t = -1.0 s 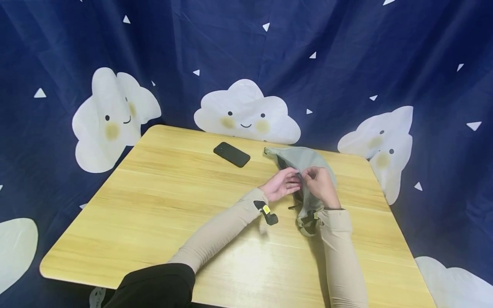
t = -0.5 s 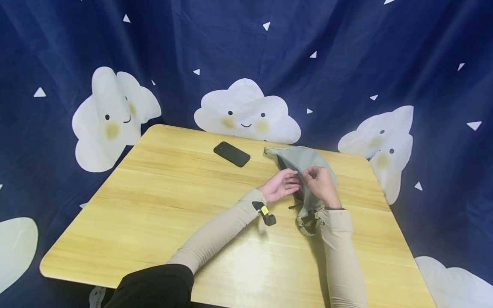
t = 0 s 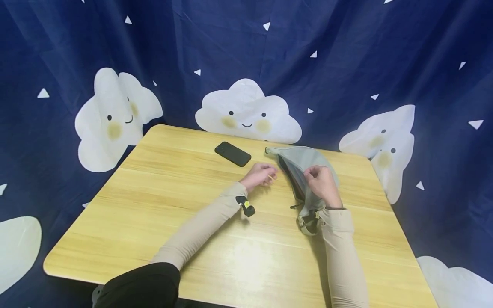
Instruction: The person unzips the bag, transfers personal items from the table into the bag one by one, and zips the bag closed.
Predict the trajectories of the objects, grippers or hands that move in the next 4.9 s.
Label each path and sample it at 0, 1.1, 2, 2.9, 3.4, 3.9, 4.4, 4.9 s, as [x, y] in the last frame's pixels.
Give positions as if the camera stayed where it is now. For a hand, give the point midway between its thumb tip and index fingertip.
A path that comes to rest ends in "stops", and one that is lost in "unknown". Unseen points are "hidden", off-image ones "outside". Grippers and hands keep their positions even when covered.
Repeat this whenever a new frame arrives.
left hand: [276, 171] [220, 144] [224, 154] [218, 149] [224, 152] stops

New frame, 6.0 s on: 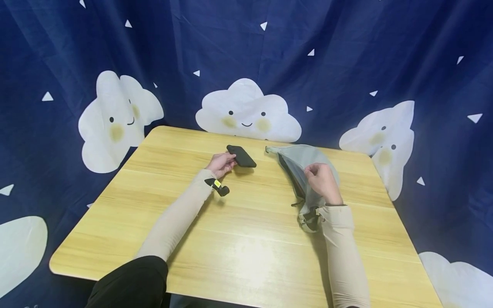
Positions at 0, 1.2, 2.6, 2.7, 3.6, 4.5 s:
black smartphone: [242, 157] [254, 160] [275, 169] [276, 169] [284, 169] [290, 168]
left hand: [234, 154] [246, 158] [266, 167] [267, 167] [276, 168] [282, 167]

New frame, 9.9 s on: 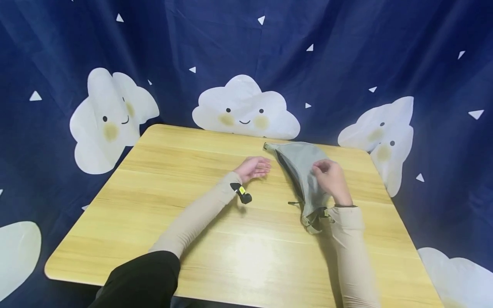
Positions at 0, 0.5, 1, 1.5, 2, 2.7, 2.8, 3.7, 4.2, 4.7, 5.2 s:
gray zippered waist bag: [306, 172] [310, 173] [310, 172] [310, 173] [301, 170] [280, 165] [275, 164] [260, 161] stops
left hand: [268, 161] [263, 144] [273, 142] [270, 148] [257, 155] [236, 164] [232, 166] [218, 168] [216, 167] [218, 153] [262, 155]
right hand: [314, 167] [347, 179] [340, 190] [331, 187] [325, 181] [309, 168] [305, 166] [290, 160] [292, 160] [306, 155] [299, 175]

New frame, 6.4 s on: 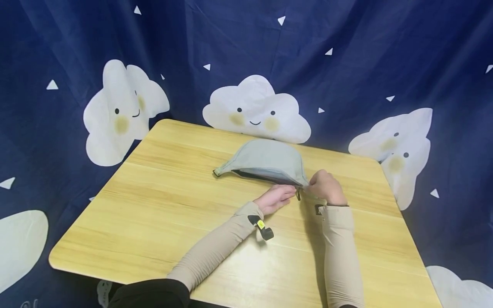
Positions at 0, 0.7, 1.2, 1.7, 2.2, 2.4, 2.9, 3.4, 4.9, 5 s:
left hand: [295, 190] [297, 190] [295, 196] [295, 198] [293, 197] [292, 196] [291, 196] [290, 195] [282, 190] [281, 189]

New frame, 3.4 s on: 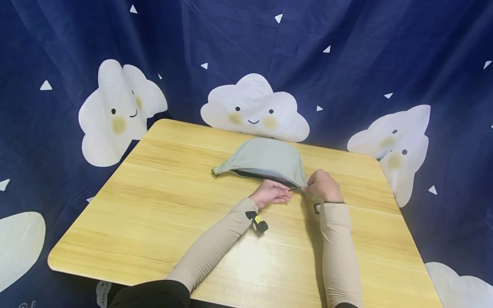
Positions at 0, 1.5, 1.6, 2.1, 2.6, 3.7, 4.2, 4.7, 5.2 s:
left hand: [289, 193] [281, 188] [280, 188] [279, 188] [276, 186] [269, 183] stops

